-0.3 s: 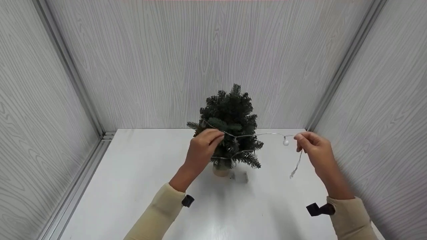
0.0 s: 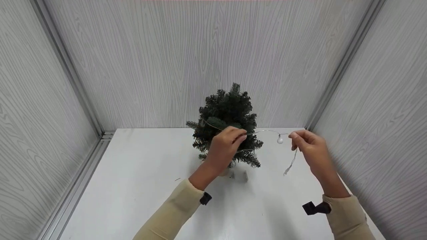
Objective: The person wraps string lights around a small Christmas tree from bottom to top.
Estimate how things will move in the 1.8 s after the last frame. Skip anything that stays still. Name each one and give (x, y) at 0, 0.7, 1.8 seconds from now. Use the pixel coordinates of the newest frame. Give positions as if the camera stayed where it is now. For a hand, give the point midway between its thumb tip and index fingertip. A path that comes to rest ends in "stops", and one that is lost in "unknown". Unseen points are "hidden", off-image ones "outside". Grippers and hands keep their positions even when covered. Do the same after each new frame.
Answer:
right hand: (287, 134) (286, 139) (302, 116)

